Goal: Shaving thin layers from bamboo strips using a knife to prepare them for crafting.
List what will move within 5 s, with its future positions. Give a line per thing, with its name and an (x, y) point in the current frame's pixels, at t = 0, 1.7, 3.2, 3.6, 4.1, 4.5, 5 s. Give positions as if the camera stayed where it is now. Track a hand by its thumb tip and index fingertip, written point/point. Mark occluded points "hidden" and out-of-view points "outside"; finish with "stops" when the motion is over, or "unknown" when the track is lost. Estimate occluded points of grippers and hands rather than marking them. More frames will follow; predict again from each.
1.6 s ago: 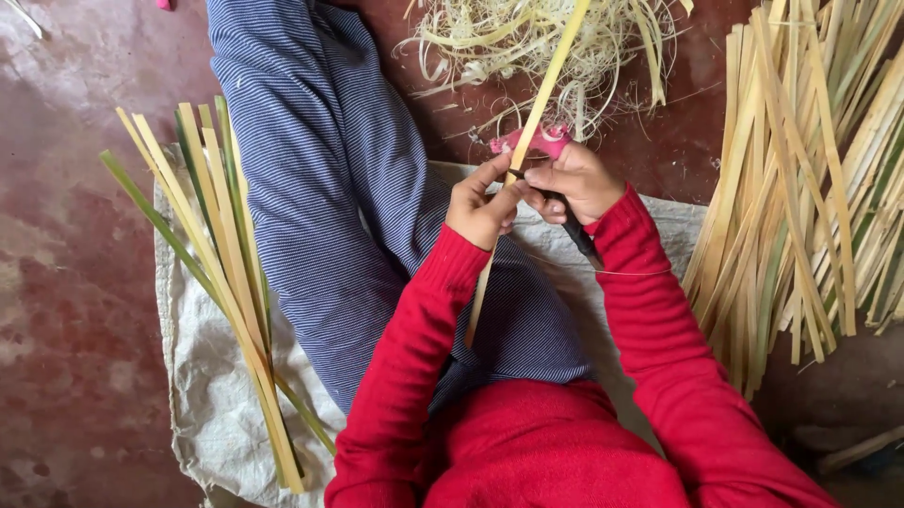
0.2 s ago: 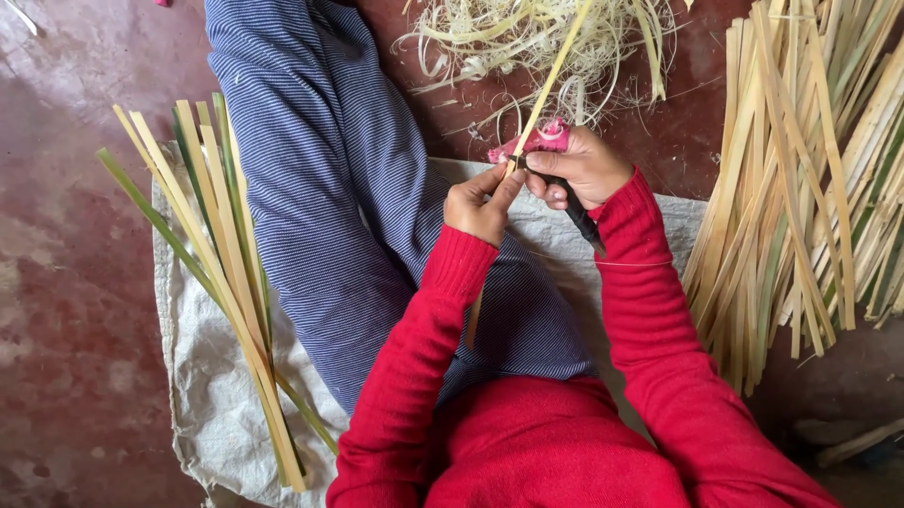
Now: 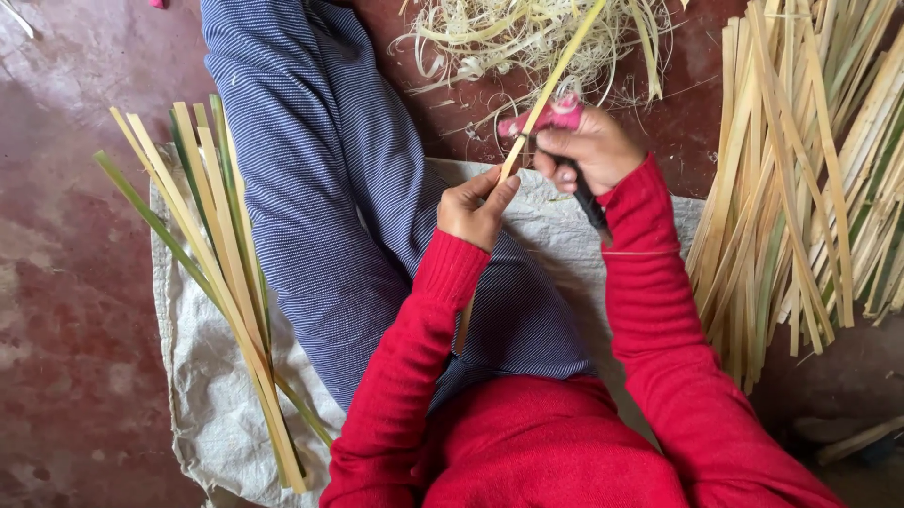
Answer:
black-handled knife: (582, 189) (858, 39) (557, 219) (553, 204) (575, 177) (553, 191) (551, 210)
pale yellow bamboo strip: (514, 152) (475, 181) (502, 156) (501, 147) (513, 153) (490, 143) (500, 148)
left hand: (520, 183)/(505, 168) (464, 214)/(485, 219) (498, 182)/(506, 184) (500, 174)/(498, 182) (513, 175)/(510, 201) (486, 159)/(493, 155) (500, 168)/(498, 167)
right hand: (535, 133)/(536, 143) outside/(773, 127) (503, 173)/(512, 190) (506, 160)/(502, 156) (534, 117)/(538, 118) (532, 136)/(525, 133) (509, 160)/(504, 161)

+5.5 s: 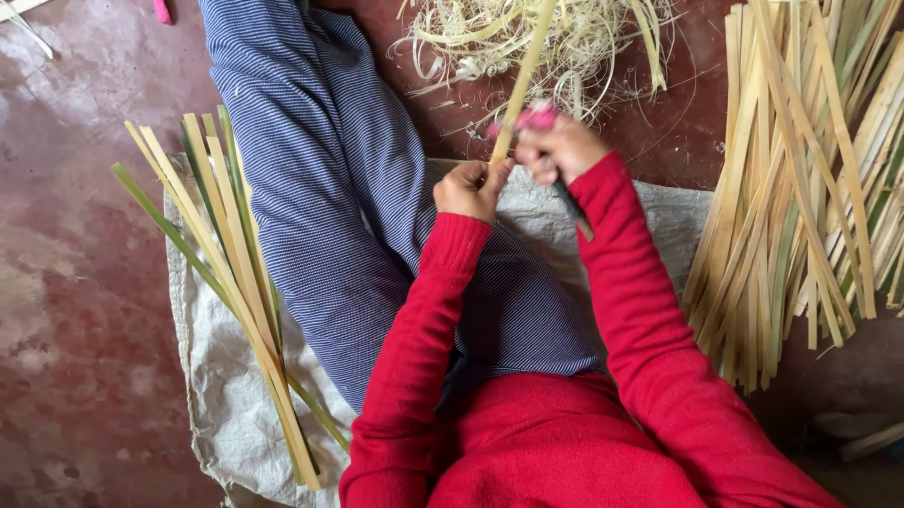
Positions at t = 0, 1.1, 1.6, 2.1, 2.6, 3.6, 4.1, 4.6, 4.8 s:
black-handled knife: (565, 195) (548, 200) (572, 191) (548, 203) (547, 194) (566, 165) (561, 175) (564, 173) (568, 164)
pale yellow bamboo strip: (499, 155) (496, 152) (502, 161) (495, 156) (494, 150) (499, 137) (481, 171) (490, 163) (501, 142)
long olive-yellow bamboo strip: hidden hidden hidden hidden hidden hidden (738, 180) (759, 194) (759, 194)
left hand: (511, 166)/(501, 181) (501, 169)/(486, 192) (496, 174)/(500, 177) (496, 170)/(489, 184) (494, 164)/(490, 183) (506, 161)/(491, 160) (821, 397)/(794, 388) unknown
right hand: (528, 128)/(524, 124) (501, 160)/(511, 165) (532, 135)/(530, 134) (501, 163)/(501, 161) (502, 155)/(496, 150) (537, 108)/(538, 105) (528, 122)/(523, 116) (530, 110)/(538, 112) (532, 112)/(536, 116)

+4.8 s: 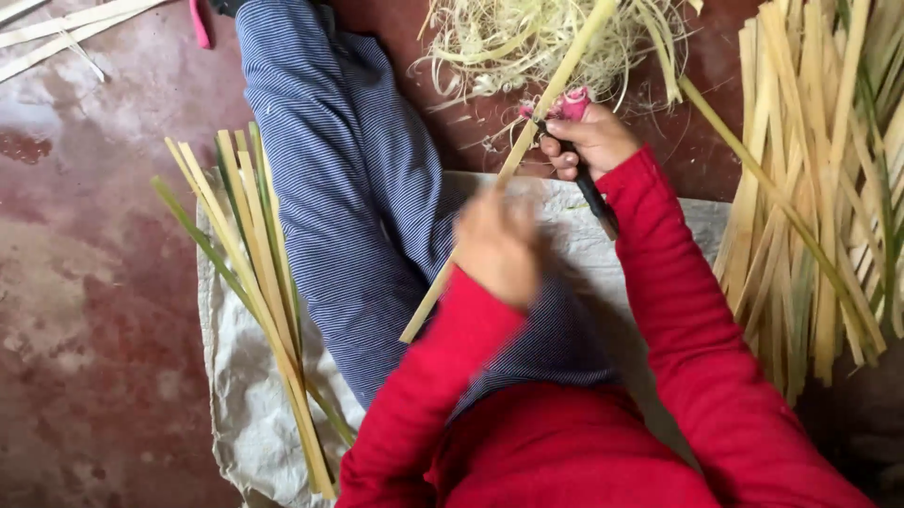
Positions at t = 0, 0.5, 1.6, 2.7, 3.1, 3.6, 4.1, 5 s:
black-handled knife: (583, 176) (567, 211) (561, 213) (581, 153) (560, 205) (571, 165) (553, 201) (578, 171)
pale yellow bamboo strip: (517, 155) (507, 157) (510, 165) (503, 170) (492, 165) (502, 170) (495, 161) (508, 175)
left hand: (561, 233)/(540, 217) (503, 176)/(506, 169) (508, 186)/(504, 194) (504, 176)/(504, 216) (493, 180)/(497, 187) (497, 193)/(501, 193) (495, 182)/(494, 179) (507, 208)/(503, 206)
right hand: (548, 126)/(552, 130) (529, 165)/(518, 159) (513, 174)/(514, 174) (538, 102)/(527, 97) (509, 154)/(509, 154) (531, 115)/(534, 112) (505, 162)/(503, 160) (541, 120)/(544, 116)

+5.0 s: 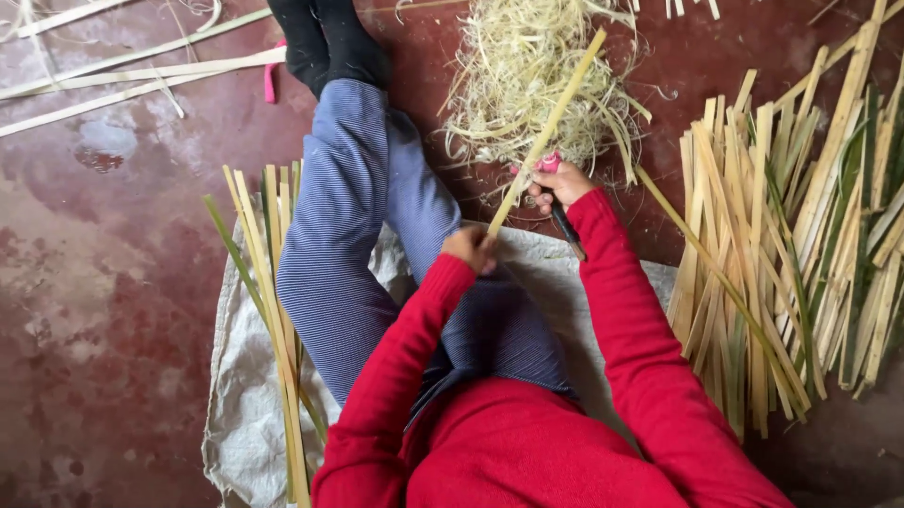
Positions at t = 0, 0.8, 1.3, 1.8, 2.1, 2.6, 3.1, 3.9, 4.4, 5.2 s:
black-handled knife: (561, 219) (573, 213) (574, 213) (563, 223) (566, 222) (564, 229) (547, 237) (577, 213) (615, 226) (552, 264)
pale yellow bamboo strip: (501, 216) (521, 213) (517, 194) (500, 217) (494, 219) (500, 221) (500, 210) (499, 233) (496, 233) (489, 232)
left hand: (498, 243)/(495, 243) (442, 302)/(432, 296) (517, 202)/(511, 202) (499, 222)/(494, 227) (496, 219)/(495, 225) (503, 231)/(498, 232) (503, 207)/(498, 212) (503, 232)/(502, 243) (500, 225)/(506, 233) (497, 229)/(503, 235)
right hand: (533, 174)/(535, 172) (548, 167)/(550, 167) (552, 163)/(553, 162) (531, 182)/(532, 182) (531, 179)/(532, 178) (537, 179)/(541, 174) (515, 196)/(517, 196) (552, 165)/(558, 167) (602, 146)/(576, 155) (530, 213)/(525, 203)

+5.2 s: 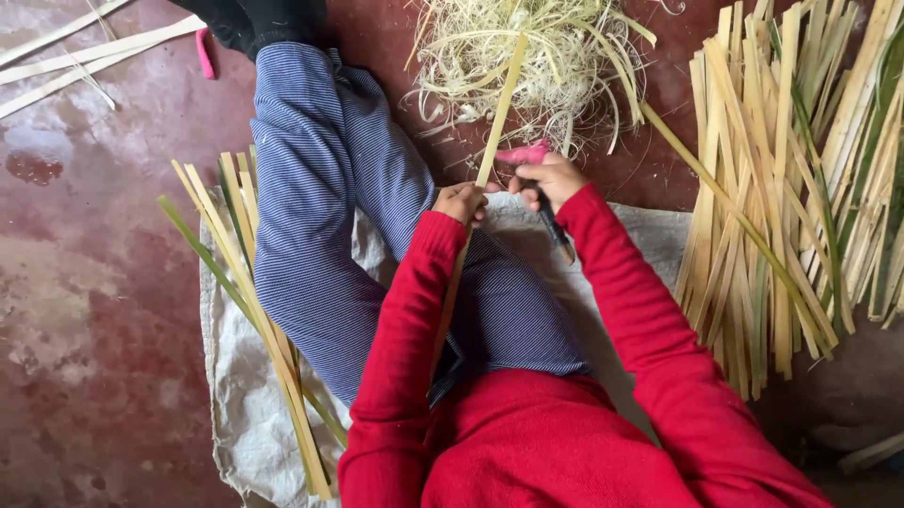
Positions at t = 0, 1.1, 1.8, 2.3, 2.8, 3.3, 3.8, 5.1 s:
black-handled knife: (549, 220) (563, 172) (576, 185) (551, 187) (578, 164) (538, 216) (542, 200) (575, 183)
pale yellow bamboo strip: (477, 190) (484, 205) (482, 190) (485, 195) (488, 209) (483, 194) (482, 197) (479, 203)
left hand: (486, 186)/(493, 192) (488, 196)/(495, 207) (490, 185)/(489, 182) (490, 193)/(487, 189) (493, 207)/(489, 203) (489, 189)/(483, 187) stops
right hand: (519, 167)/(513, 156) (524, 132)/(522, 123) (540, 123)/(540, 124) (513, 144)/(520, 144) (548, 111)/(556, 112) (497, 181)/(500, 180) (499, 158)/(504, 156) (544, 121)/(551, 126)

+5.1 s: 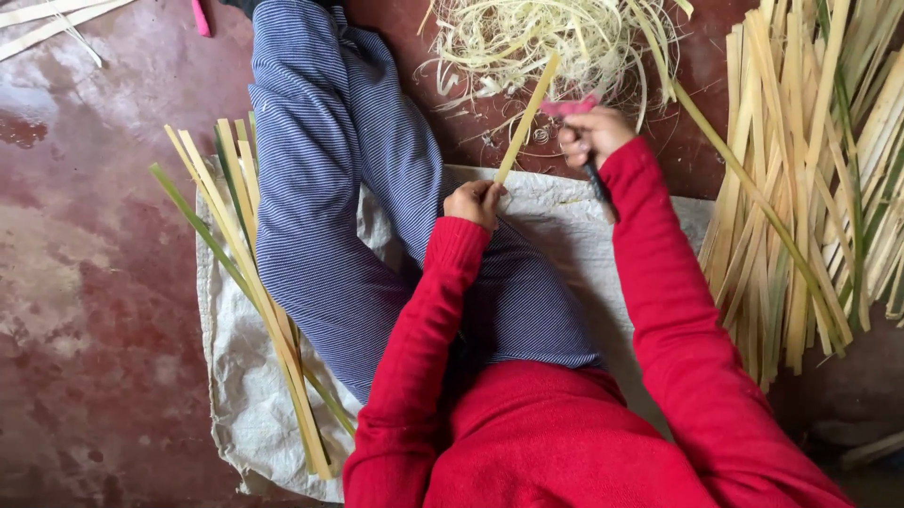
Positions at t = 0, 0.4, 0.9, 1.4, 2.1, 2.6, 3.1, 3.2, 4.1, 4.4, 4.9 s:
black-handled knife: (595, 179) (565, 184) (632, 140) (579, 188) (603, 153) (584, 198) (584, 181) (589, 178) (564, 215) (559, 211) (567, 205)
pale yellow bamboo strip: (492, 195) (496, 191) (488, 206) (496, 205) (495, 207) (509, 179) (509, 181) (510, 184) (509, 161) stops
left hand: (500, 187)/(500, 189) (499, 188)/(502, 191) (491, 206)/(492, 206) (499, 201)/(501, 203) (499, 206)/(501, 204) (522, 175)/(517, 156) (514, 191)/(517, 175) (508, 195)/(514, 178) (499, 171)/(507, 158) (508, 173)/(509, 161) (519, 171)/(510, 171)
right hand: (566, 112)/(573, 117) (527, 138)/(532, 137) (611, 76)/(613, 80) (542, 138)/(549, 140) (578, 92)/(580, 94) (553, 131)/(559, 141) (567, 116)/(562, 121) (574, 109)/(570, 114) (525, 171)/(514, 161) (519, 168)/(506, 158) (525, 160)/(527, 166)

